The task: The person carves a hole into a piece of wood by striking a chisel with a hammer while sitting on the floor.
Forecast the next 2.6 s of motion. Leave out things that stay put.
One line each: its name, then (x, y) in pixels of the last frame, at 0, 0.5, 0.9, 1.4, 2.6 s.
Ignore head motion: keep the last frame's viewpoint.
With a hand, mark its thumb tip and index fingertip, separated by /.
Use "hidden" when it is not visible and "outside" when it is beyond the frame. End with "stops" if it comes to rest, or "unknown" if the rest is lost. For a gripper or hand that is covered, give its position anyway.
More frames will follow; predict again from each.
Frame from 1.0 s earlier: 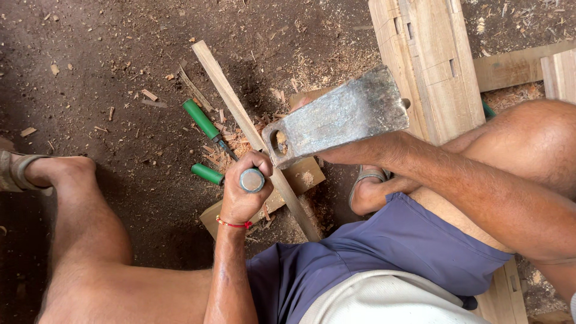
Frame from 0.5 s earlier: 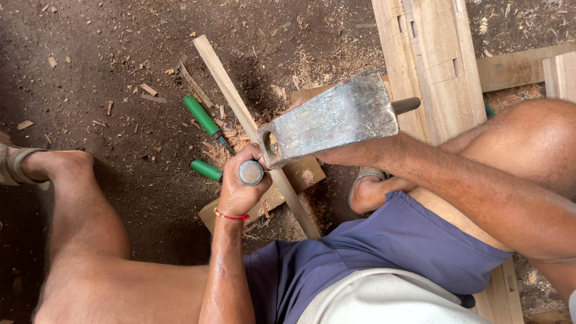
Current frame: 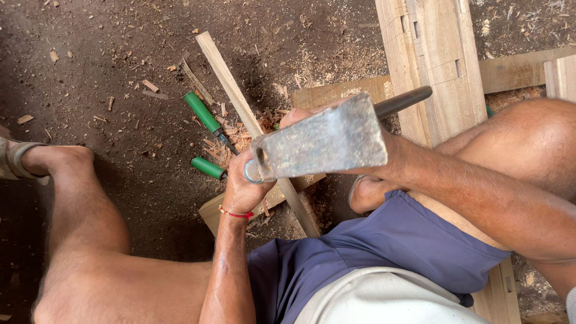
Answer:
left hand: (277, 173)/(274, 150) (281, 169)/(276, 158) (277, 164)/(272, 159) stops
right hand: (311, 175)/(286, 137) (279, 162)/(291, 147) (281, 156)/(288, 144) (289, 154)/(285, 144) (289, 141)/(282, 138)

